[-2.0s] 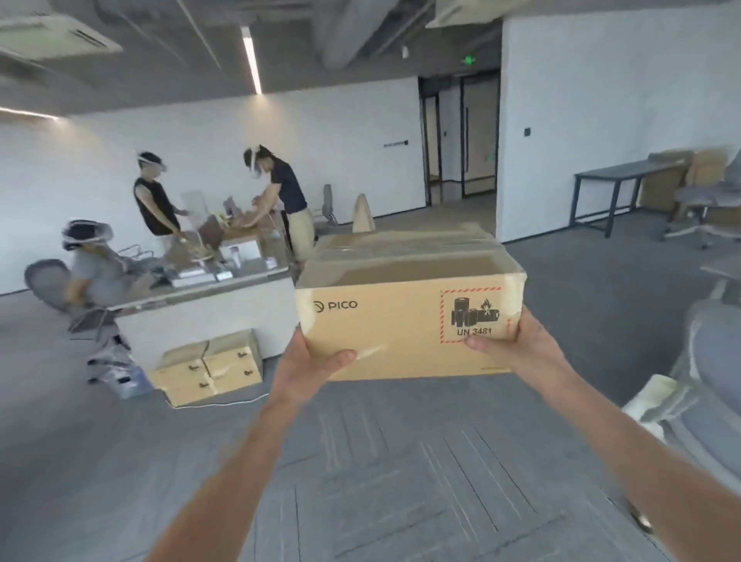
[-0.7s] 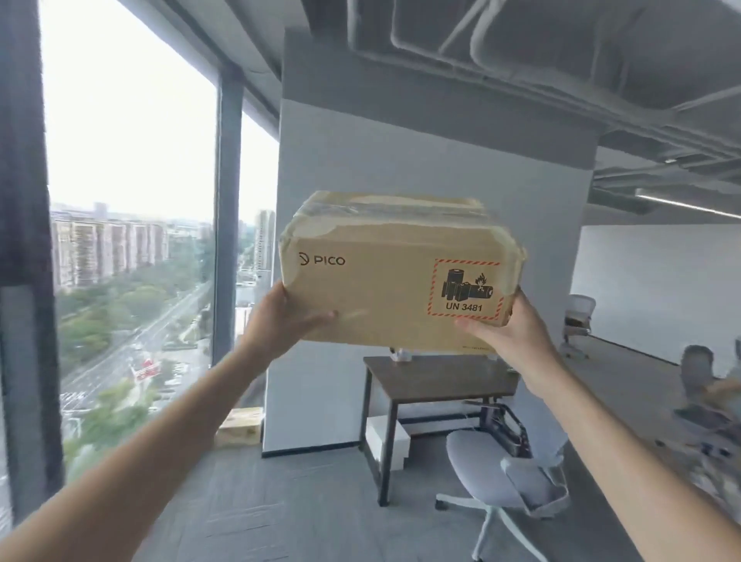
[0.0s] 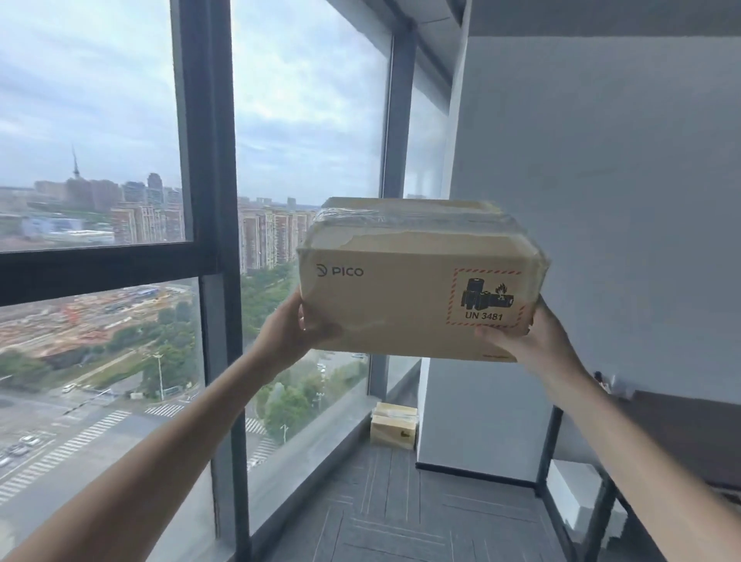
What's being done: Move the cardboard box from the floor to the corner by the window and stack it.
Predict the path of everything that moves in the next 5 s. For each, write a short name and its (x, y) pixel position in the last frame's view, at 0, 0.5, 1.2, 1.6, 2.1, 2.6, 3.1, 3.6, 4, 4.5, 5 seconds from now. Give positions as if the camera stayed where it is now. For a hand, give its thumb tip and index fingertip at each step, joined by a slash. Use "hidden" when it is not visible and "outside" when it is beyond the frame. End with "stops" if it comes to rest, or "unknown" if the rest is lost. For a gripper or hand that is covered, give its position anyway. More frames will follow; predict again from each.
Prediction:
PICO cardboard box with clear tape: (421, 284) (404, 259) (386, 270) (392, 292) (396, 328) (395, 383) (395, 400) (396, 405) (396, 405) (396, 404) (393, 386)
left hand: (342, 330)/(327, 294) (367, 276)/(359, 261) (359, 279)/(356, 271) (371, 297)/(368, 290) (376, 335)/(374, 330) (375, 391)/(373, 384) (377, 410)/(372, 404) (377, 416)/(373, 409) (376, 415)/(373, 409) (377, 415)/(372, 408) (383, 394)/(382, 393)
right hand: (476, 332)/(499, 294) (436, 278)/(448, 260) (400, 276)/(409, 267) (405, 297)/(412, 290) (407, 336)/(413, 331) (403, 393)/(408, 390) (406, 416)/(410, 410) (407, 422)/(411, 419) (408, 422)/(411, 420) (407, 420)/(415, 420) (401, 393)/(407, 394)

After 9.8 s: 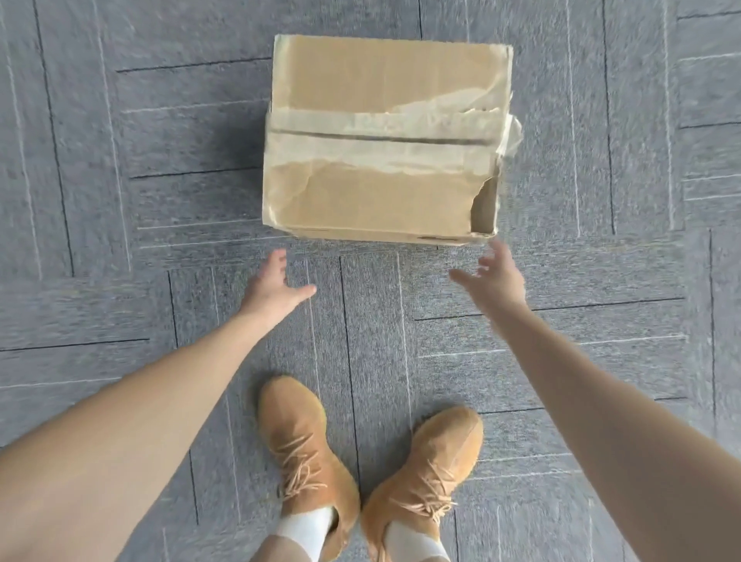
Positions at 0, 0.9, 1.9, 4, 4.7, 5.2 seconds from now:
left hand: (318, 292)/(287, 252) (325, 252)/(298, 238) unknown
right hand: (445, 271)/(487, 242) (438, 243)/(467, 226) unknown

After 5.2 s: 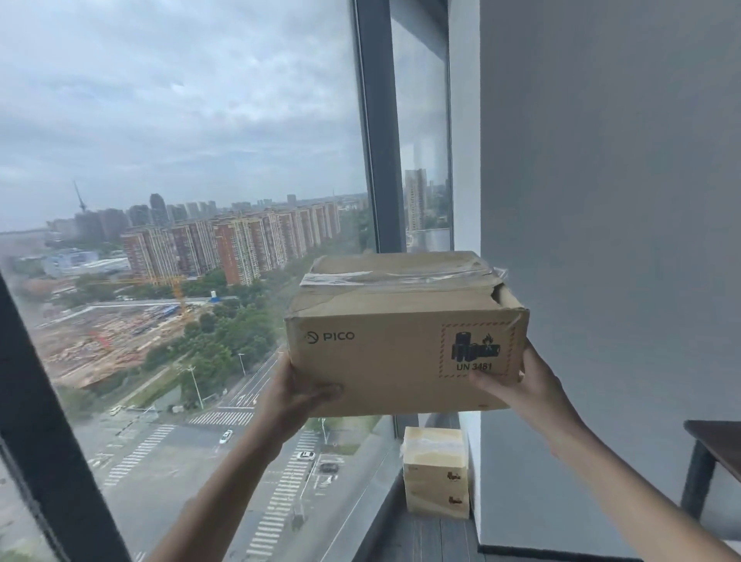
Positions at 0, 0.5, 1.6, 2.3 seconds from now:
PICO cardboard box with torn corner: (405, 336) (398, 310) (429, 402) (434, 429)
left hand: (339, 395)/(323, 355) (363, 338)/(355, 320) (405, 421)/(400, 412) (409, 456)/(401, 448)
right hand: (468, 374)/(487, 341) (427, 329)/(440, 314) (448, 425)/(454, 417) (452, 458)/(461, 458)

